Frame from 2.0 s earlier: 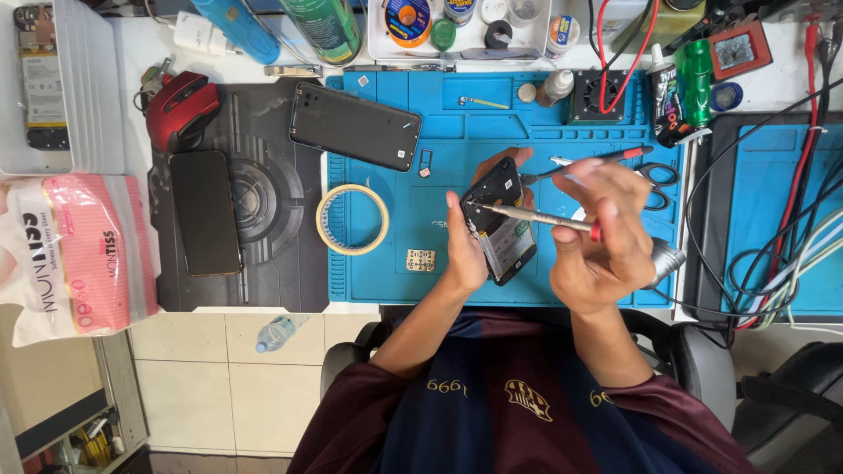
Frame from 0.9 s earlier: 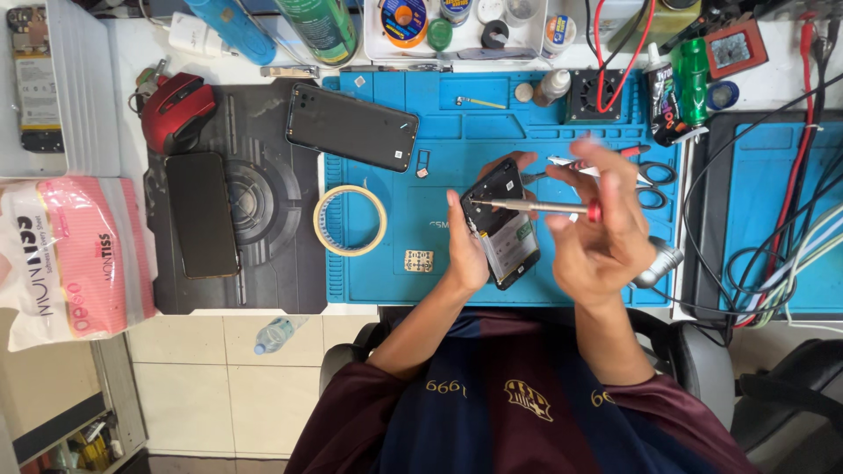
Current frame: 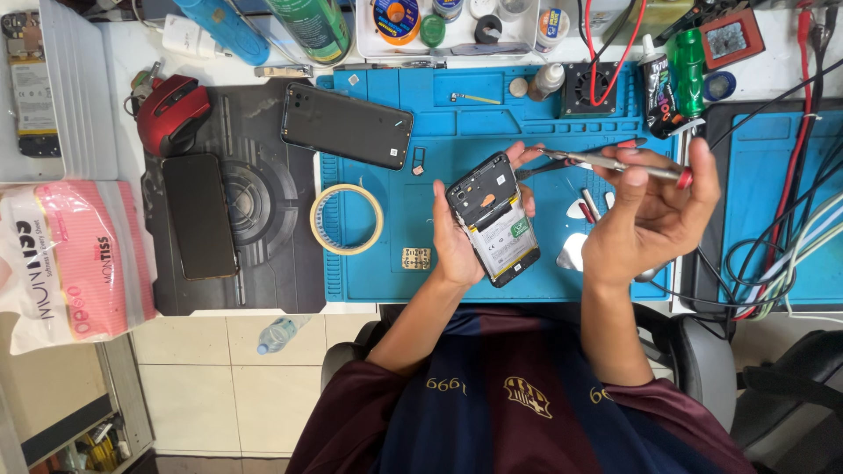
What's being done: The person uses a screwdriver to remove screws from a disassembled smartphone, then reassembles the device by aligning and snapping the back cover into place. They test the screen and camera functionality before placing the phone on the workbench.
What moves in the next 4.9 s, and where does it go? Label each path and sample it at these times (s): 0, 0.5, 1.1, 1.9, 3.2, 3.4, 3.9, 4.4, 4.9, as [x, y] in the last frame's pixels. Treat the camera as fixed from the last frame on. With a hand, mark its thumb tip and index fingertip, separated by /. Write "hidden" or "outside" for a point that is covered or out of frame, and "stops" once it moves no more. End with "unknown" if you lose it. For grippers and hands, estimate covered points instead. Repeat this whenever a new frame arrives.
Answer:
silver screwdriver with red cap: [616, 163] [611, 164] [616, 167] [547, 212] [532, 220] [532, 221] [518, 238] [522, 227] [524, 223]
left hand: [433, 179]/[518, 143] [434, 181]/[519, 144] [434, 180]/[521, 142] [424, 175]/[512, 140] [421, 174]/[507, 137] [424, 175]/[507, 138] [427, 178]/[503, 139] [423, 177]/[496, 135] [426, 176]/[496, 135]
right hand: [636, 168]/[697, 144] [627, 168]/[687, 144] [630, 173]/[690, 148] [564, 216]/[602, 184] [549, 222]/[580, 196] [549, 223]/[579, 198] [527, 246]/[550, 230] [528, 225]/[565, 204] [533, 224]/[560, 197]

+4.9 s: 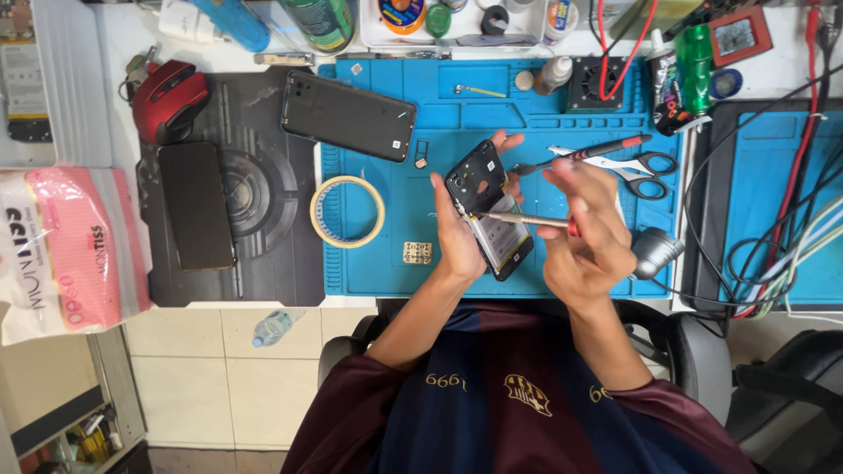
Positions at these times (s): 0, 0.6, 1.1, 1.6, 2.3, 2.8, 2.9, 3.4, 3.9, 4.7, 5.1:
silver screwdriver with red cap: [529, 220] [528, 216] [589, 176] [599, 160] [614, 158] [599, 179] [577, 194] [536, 202] [519, 208] [525, 205] [536, 203]
left hand: [428, 170]/[499, 130] [431, 171]/[499, 130] [426, 163]/[514, 133] [429, 168]/[519, 137] [437, 172]/[533, 147] [437, 168]/[529, 142] [435, 168]/[527, 142] [434, 167]/[521, 145] [431, 169]/[508, 142] [438, 167]/[512, 145] [446, 166]/[521, 144]
right hand: [538, 221]/[568, 194] [536, 214]/[570, 191] [611, 179]/[666, 154] [614, 163]/[664, 144] [634, 154]/[697, 122] [618, 179]/[676, 151] [597, 194]/[651, 165] [555, 205]/[596, 172] [534, 212]/[580, 186] [535, 211]/[568, 187] [542, 220]/[583, 175]

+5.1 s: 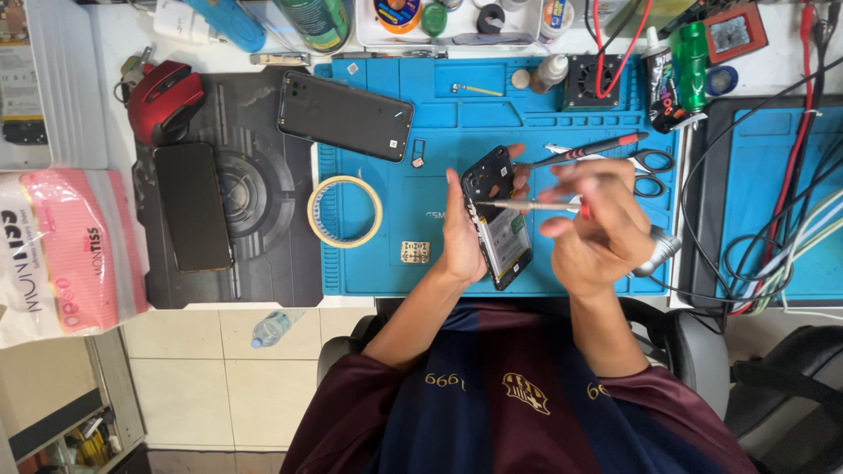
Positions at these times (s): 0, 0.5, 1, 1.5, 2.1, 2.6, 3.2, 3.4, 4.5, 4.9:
silver screwdriver with red cap: [535, 205] [593, 162] [608, 158] [594, 175] [599, 184] [599, 181] [571, 188] [557, 188] [549, 185] [550, 186]
left hand: [445, 168]/[520, 146] [444, 175]/[524, 168] [450, 204]/[530, 161] [450, 199]/[522, 155] [446, 195]/[523, 151] [441, 193]/[521, 149] [415, 168]/[510, 146] [408, 163]/[508, 142] stops
right hand: [541, 222]/[582, 177] [620, 160]/[667, 125] [632, 157]/[679, 128] [614, 186]/[663, 168] [621, 195]/[671, 190] [617, 192]/[672, 176] [597, 194]/[630, 174] [575, 190]/[602, 161] [564, 183]/[587, 153] [566, 184]/[592, 154]

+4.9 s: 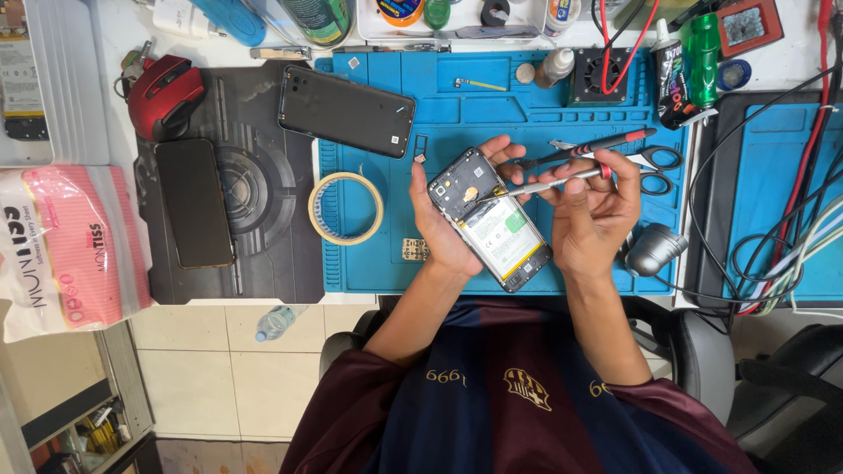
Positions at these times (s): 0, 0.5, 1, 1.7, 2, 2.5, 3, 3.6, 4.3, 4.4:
silver screwdriver with red cap: [555, 183] [554, 186] [535, 215] [539, 215] [539, 214] [536, 216] [572, 185] [621, 162] [624, 169] [621, 170]
left hand: [409, 161]/[508, 138] [409, 161]/[508, 138] [421, 165]/[511, 138] [429, 168]/[520, 145] [433, 168]/[522, 147] [432, 168]/[521, 147] [440, 166]/[525, 155] [461, 188]/[538, 172] stops
right hand: [571, 181]/[598, 150] [570, 187]/[596, 156] [555, 208]/[577, 200] [524, 227]/[563, 195] [532, 230]/[565, 197] [528, 220]/[559, 191] [582, 184]/[629, 144] [636, 158]/[695, 127] [635, 171]/[697, 144] [631, 172]/[693, 142]

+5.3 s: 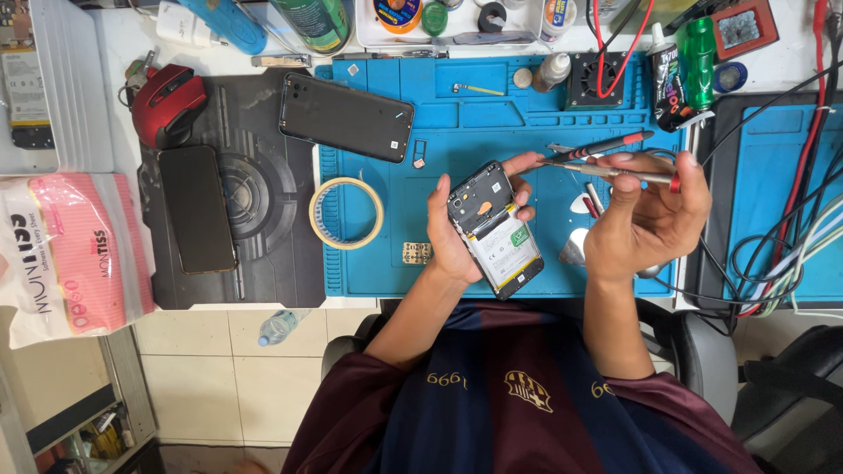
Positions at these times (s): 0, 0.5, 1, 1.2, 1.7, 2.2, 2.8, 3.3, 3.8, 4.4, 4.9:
smartphone with exposed battery: [494, 229] [494, 229] [494, 229] [494, 229] [491, 226] [491, 226] [491, 226] [493, 230] [492, 229] [498, 229] [480, 204]
silver screwdriver with red cap: [611, 172] [607, 174] [611, 174] [611, 174] [603, 182] [567, 197] [561, 193] [562, 202] [562, 199] [593, 190] [555, 211]
left hand: [439, 171]/[538, 157] [436, 173]/[535, 155] [436, 173]/[536, 158] [437, 177]/[533, 155] [432, 172]/[526, 150] [429, 172]/[521, 145] [432, 177]/[522, 147] [437, 175]/[525, 148] [434, 175]/[524, 147] [440, 167]/[529, 153] [410, 158]/[473, 131]
right hand: [625, 176]/[682, 158] [622, 179]/[678, 164] [623, 181]/[685, 164] [623, 181]/[685, 164] [620, 185]/[680, 161] [578, 200]/[622, 179] [570, 196]/[610, 163] [555, 206]/[597, 182] [568, 202]/[600, 177] [611, 196]/[656, 156] [506, 236]/[515, 199]

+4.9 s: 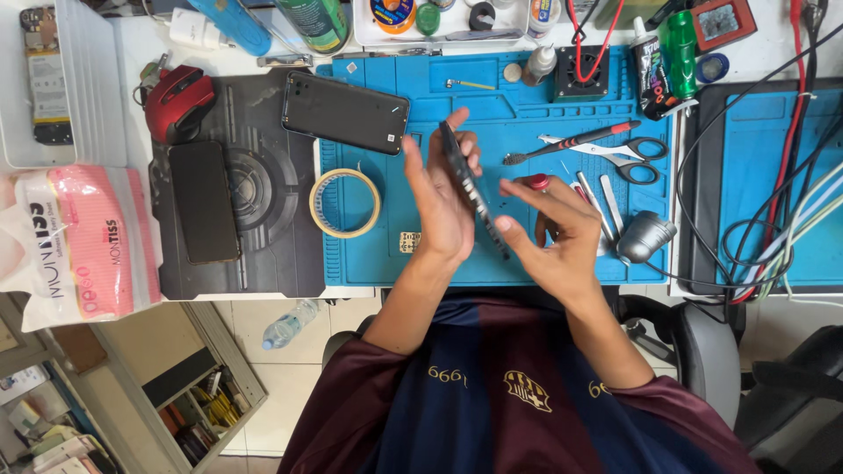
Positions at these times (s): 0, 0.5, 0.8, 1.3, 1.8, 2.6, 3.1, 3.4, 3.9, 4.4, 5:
smartphone with exposed battery: [473, 190] [504, 174] [495, 180] [494, 179] [492, 177] [491, 178] [492, 178] [496, 176] stops
silver screwdriver with red cap: [543, 191] [568, 171] [558, 170] [553, 168] [548, 166] [547, 166] [550, 165] [553, 163] stops
left hand: [404, 145]/[465, 121] [525, 191]/[462, 107] [524, 190]/[461, 102] [522, 189]/[441, 93] [532, 197]/[435, 93] [529, 197]/[434, 95] [534, 198]/[437, 99] [532, 203]/[444, 100] stops
right hand: [497, 218]/[504, 181] [551, 182]/[539, 167] [545, 177]/[531, 185] [541, 176]/[527, 181] [538, 172]/[523, 184] [536, 174]/[523, 179] [537, 173]/[525, 177] [550, 165]/[531, 177] [542, 161]/[530, 178] stops

